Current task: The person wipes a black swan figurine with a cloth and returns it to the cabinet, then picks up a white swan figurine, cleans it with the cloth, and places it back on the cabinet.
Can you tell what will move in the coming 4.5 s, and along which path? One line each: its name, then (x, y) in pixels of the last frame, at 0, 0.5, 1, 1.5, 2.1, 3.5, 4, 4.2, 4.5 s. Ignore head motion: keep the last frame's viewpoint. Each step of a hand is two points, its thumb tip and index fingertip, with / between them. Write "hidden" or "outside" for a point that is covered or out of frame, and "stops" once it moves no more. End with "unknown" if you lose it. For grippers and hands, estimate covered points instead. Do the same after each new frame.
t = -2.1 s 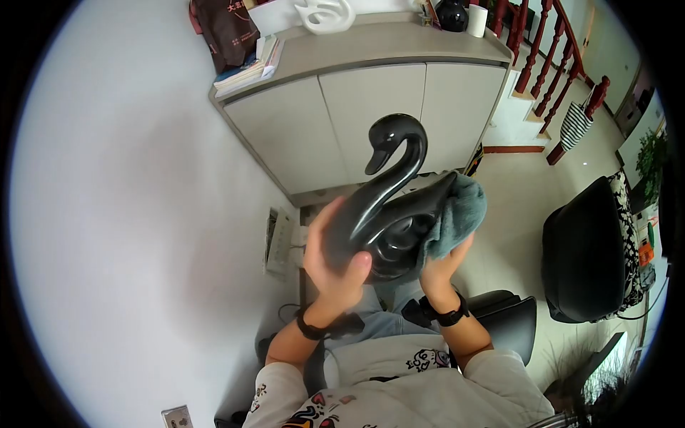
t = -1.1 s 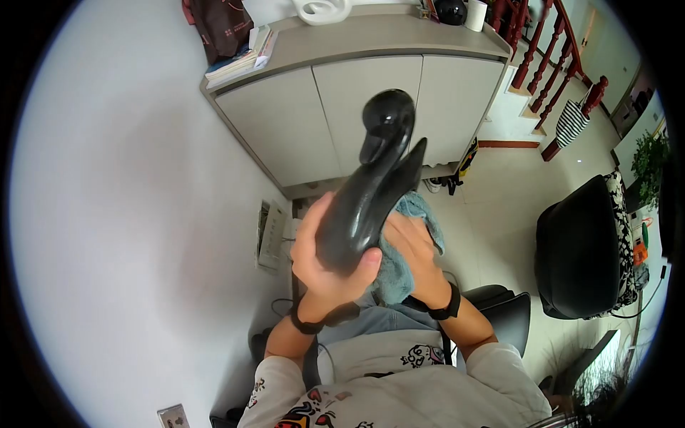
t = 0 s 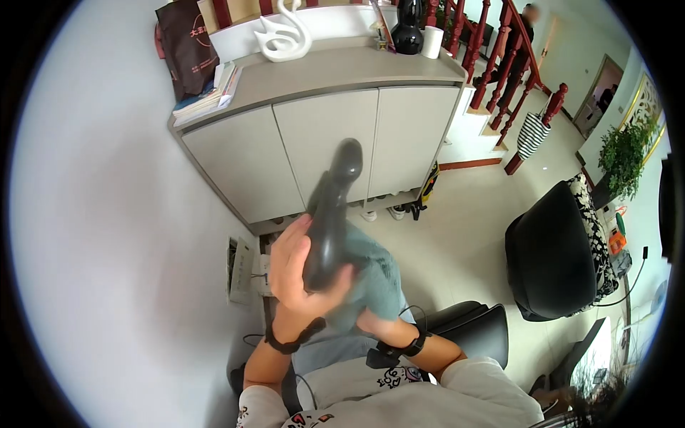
black swan figurine: (330, 225) (358, 242) (329, 226) (317, 237) (310, 255) (372, 148) (367, 48) (347, 28) (341, 25)
teal cleaning cloth: (371, 276) (393, 293) (371, 274) (404, 238) (340, 263) (382, 217) (421, 97) (431, 109) (425, 133)
left hand: (344, 263)/(304, 232) (357, 286)/(351, 279) (339, 267)/(291, 233) (244, 256)/(281, 217) (312, 240)/(314, 218) (345, 164)/(318, 128) (347, 54)/(332, 44) (337, 32)/(321, 28) (333, 29)/(317, 25)
right hand: (358, 271)/(345, 249) (412, 242)/(385, 237) (387, 254)/(355, 244) (405, 239)/(397, 207) (324, 299)/(325, 253) (399, 184)/(410, 160) (445, 87)/(427, 77) (453, 102)/(435, 91) (446, 127)/(428, 119)

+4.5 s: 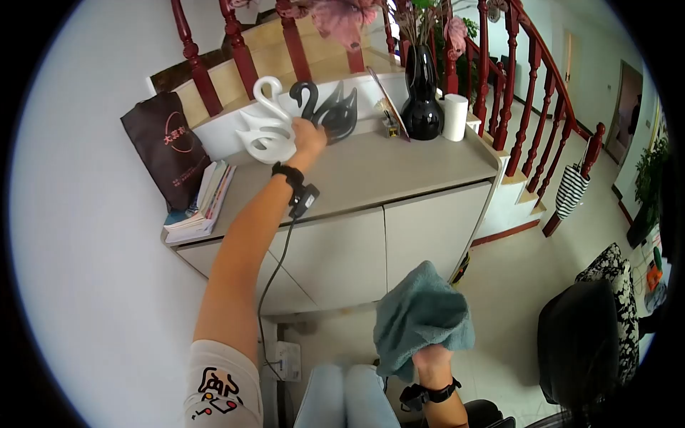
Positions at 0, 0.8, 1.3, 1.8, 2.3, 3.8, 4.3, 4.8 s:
white swan figurine: (267, 135) (267, 135) (267, 135) (274, 133) (270, 136) outside (311, 416) (251, 427)
teal cleaning cloth: (422, 318) (424, 306) (420, 312) (394, 328) (400, 321) outside outside outside
left hand: (321, 125)/(302, 121) (325, 133)/(310, 124) (327, 132)/(311, 122) (255, 133)/(238, 129) (259, 148)/(256, 144) outside/(282, 417) outside/(273, 410) outside/(208, 416)
right hand: (452, 311)/(431, 290) (418, 312)/(417, 296) (421, 307)/(409, 303) (418, 329)/(407, 319) (419, 329)/(413, 319) outside/(415, 419) outside/(396, 417) outside

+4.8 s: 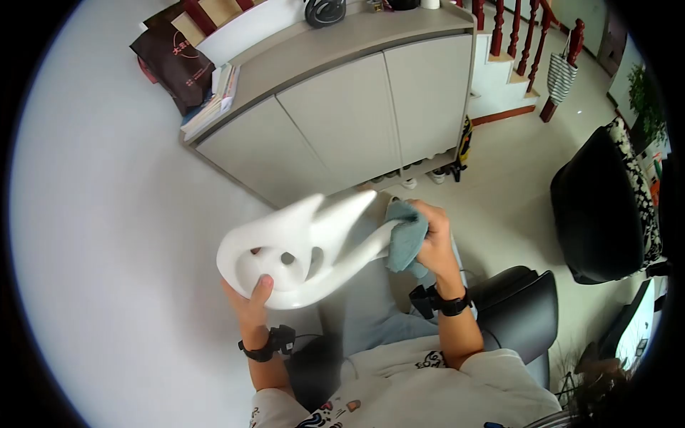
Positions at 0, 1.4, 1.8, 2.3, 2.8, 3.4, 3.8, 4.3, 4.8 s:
white swan figurine: (300, 255) (261, 242) (275, 227) (273, 227) (312, 204) (310, 235) (295, 209) (328, 232) (316, 272)
teal cleaning cloth: (406, 235) (389, 227) (377, 191) (330, 198) (366, 218) (351, 219) (358, 248) (408, 227) (381, 251)
left hand: (270, 278)/(248, 246) (218, 280)/(204, 237) (252, 265)/(244, 247) (259, 278)/(258, 243) (291, 273)/(271, 242) (271, 286)/(236, 266) (265, 275)/(236, 263) (220, 306)/(204, 252) (298, 312)/(293, 267)
right hand: (398, 229)/(397, 213) (386, 204)/(383, 184) (377, 168)/(371, 156) (314, 208)/(320, 174) (354, 206)/(357, 186) (336, 219)/(335, 185) (343, 218)/(337, 201) (389, 209)/(383, 181) (350, 258)/(353, 197)

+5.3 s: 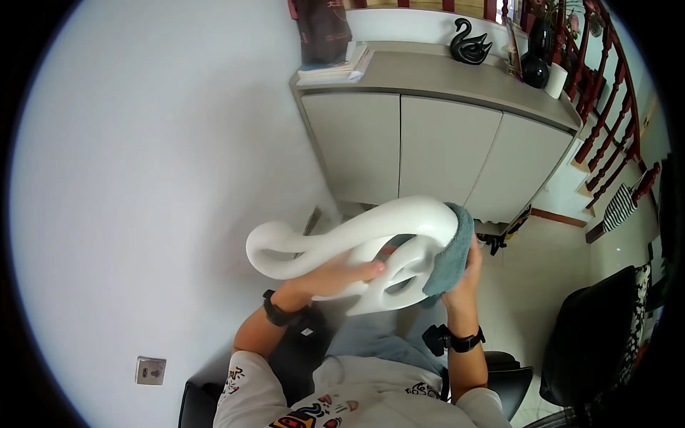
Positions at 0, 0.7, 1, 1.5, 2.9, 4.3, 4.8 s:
white swan figurine: (385, 251) (384, 225) (387, 218) (405, 205) (391, 222) (384, 182) (399, 232)
teal cleaning cloth: (452, 257) (447, 265) (443, 266) (444, 258) (454, 258) (453, 268) (495, 260)
left hand: (382, 268)/(389, 240) (374, 258)/(370, 218) (371, 236)/(370, 212) (397, 229)/(403, 210) (361, 239)/(342, 198) (296, 214)/(324, 185) (354, 222)/(349, 200)
right hand: (430, 256)/(453, 216) (426, 261)/(452, 238) (423, 261)/(448, 241) (438, 256)/(446, 241) (441, 257)/(447, 233) (457, 256)/(462, 248) (496, 248)/(503, 238)

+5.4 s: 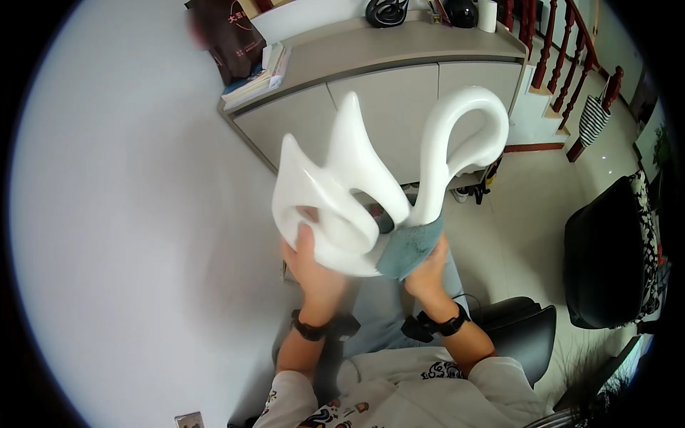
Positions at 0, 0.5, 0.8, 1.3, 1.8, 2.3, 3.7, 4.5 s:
white swan figurine: (364, 209) (363, 235) (368, 264) (387, 293) (370, 299) (354, 245) (384, 256) (354, 227)
teal cleaning cloth: (409, 248) (419, 265) (432, 284) (437, 304) (429, 316) (420, 289) (453, 281) (424, 274)
left hand: (303, 227)/(301, 203) (315, 236)/(314, 213) (324, 243)/(327, 224) (324, 276)/(325, 252) (312, 276)/(315, 260) (285, 237)/(307, 237) (326, 300)/(347, 247) (337, 266)/(335, 240)
right hand: (395, 240)/(408, 218) (403, 261)/(405, 234) (413, 275)/(405, 245) (415, 300)/(407, 267) (414, 310)/(405, 283) (397, 282)/(396, 248) (428, 270)/(440, 222) (408, 260)/(416, 237)

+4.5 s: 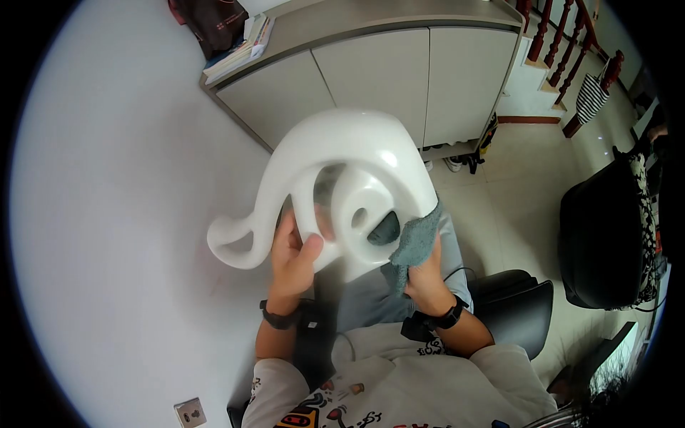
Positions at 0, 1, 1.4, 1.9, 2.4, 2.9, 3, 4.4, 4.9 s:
white swan figurine: (337, 193) (338, 189) (348, 195) (350, 199) (368, 205) (354, 194) (348, 183) (353, 178) (319, 175)
teal cleaning cloth: (415, 244) (415, 248) (431, 259) (433, 264) (444, 274) (436, 260) (416, 244) (406, 199) (389, 228)
left hand: (318, 235)/(316, 208) (320, 227)/(317, 200) (332, 234)/(329, 208) (322, 230)/(328, 207) (342, 237)/(347, 213) (331, 225)/(336, 203) (329, 213)/(333, 196) (354, 226)/(342, 197) (317, 230)/(313, 204)
right hand: (398, 228)/(406, 203) (411, 231)/(410, 200) (412, 238)/(414, 207) (418, 246)/(407, 216) (419, 237)/(418, 206) (419, 238)/(420, 207) (406, 229)/(409, 201) (385, 239)/(384, 204) (381, 268)/(364, 228)

